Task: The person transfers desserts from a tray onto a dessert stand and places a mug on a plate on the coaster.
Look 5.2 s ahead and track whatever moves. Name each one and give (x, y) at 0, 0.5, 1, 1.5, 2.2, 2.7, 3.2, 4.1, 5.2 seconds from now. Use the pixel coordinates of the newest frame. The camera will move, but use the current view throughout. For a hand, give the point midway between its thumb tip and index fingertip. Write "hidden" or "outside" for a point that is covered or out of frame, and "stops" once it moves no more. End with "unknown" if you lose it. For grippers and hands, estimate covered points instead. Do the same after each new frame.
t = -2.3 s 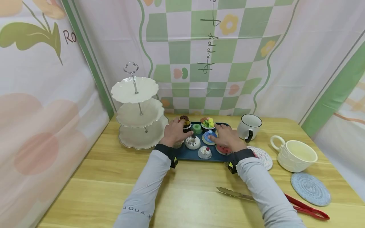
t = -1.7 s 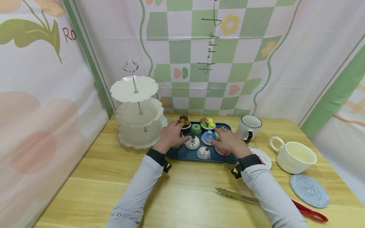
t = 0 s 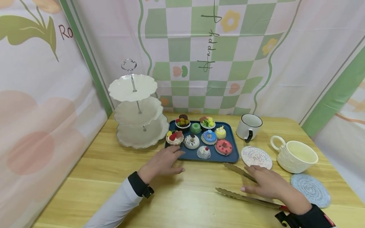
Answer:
metal tongs with red handles: (270, 195) (270, 195) (270, 196) (270, 196) (269, 195) (267, 190) (261, 182) (250, 174) (228, 161)
left hand: (191, 162) (187, 167) (186, 171) (184, 172) (181, 172) (183, 168) (182, 164) (180, 158) (171, 149)
right hand: (250, 180) (267, 191) (276, 197) (281, 202) (279, 202) (279, 195) (273, 188) (260, 180) (240, 165)

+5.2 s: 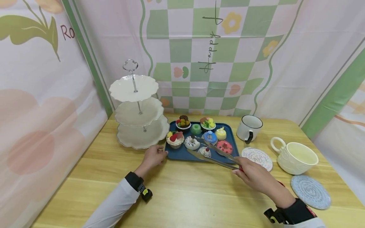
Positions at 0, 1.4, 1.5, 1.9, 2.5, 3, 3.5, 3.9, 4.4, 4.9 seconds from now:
metal tongs with red handles: (230, 162) (208, 152) (208, 152) (207, 152) (205, 150) (205, 151) (205, 150) (205, 146) (197, 141) (190, 136)
cream cupcake with red berries: (175, 139) (175, 139) (175, 139) (175, 139) (175, 139) (174, 139) (175, 138) (175, 133) (168, 128) (162, 125)
right hand: (240, 166) (220, 157) (220, 157) (217, 155) (215, 155) (215, 155) (215, 153) (216, 152) (207, 146) (199, 141)

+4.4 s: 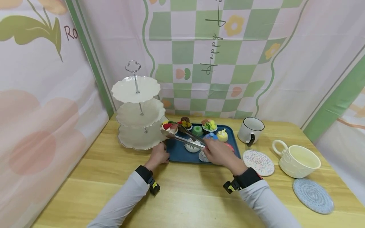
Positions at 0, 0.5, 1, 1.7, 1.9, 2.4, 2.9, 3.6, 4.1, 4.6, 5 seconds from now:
metal tongs with red handles: (199, 143) (192, 137) (186, 133) (179, 133) (177, 133) (177, 134) (182, 136) (190, 137) (202, 138) (210, 142) (211, 143)
cream cupcake with red berries: (169, 129) (164, 126) (162, 124) (157, 126) stops
right hand: (209, 147) (201, 143) (194, 137) (186, 138) (185, 138) (184, 140) (190, 141) (198, 142) (210, 139) (218, 145) (219, 146)

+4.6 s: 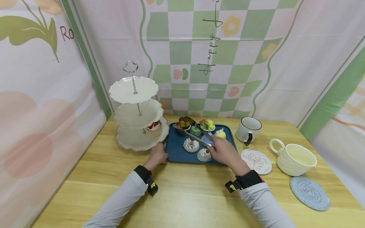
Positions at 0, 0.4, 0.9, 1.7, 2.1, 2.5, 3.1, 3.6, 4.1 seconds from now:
metal tongs with red handles: (208, 141) (209, 142) (208, 143) (208, 142) (206, 142) (205, 142) (198, 142) (187, 144) (176, 145)
brown cupcake with chocolate and fruit: (182, 125) (182, 125) (183, 125) (183, 125) (180, 124) (178, 124) (167, 125) (156, 130) (143, 136)
right hand: (216, 145) (217, 146) (217, 147) (217, 147) (215, 144) (214, 145) (205, 146) (194, 148) (184, 151)

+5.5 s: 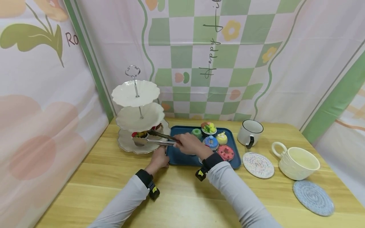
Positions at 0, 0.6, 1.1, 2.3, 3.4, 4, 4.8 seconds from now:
metal tongs with red handles: (172, 141) (167, 141) (167, 140) (171, 140) (193, 137) (209, 137) (225, 137)
right hand: (178, 144) (173, 145) (174, 144) (176, 142) (199, 138) (215, 138) (235, 139)

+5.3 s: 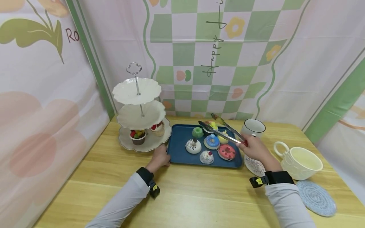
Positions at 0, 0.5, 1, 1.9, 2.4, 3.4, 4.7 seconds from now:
metal tongs with red handles: (237, 139) (238, 141) (236, 142) (236, 142) (236, 141) (225, 139) (208, 142)
cupcake with yellow and green topping: (210, 127) (210, 127) (210, 128) (210, 127) (209, 125) (196, 123) (177, 128)
right hand: (244, 141) (247, 145) (245, 146) (244, 146) (244, 144) (234, 141) (215, 144)

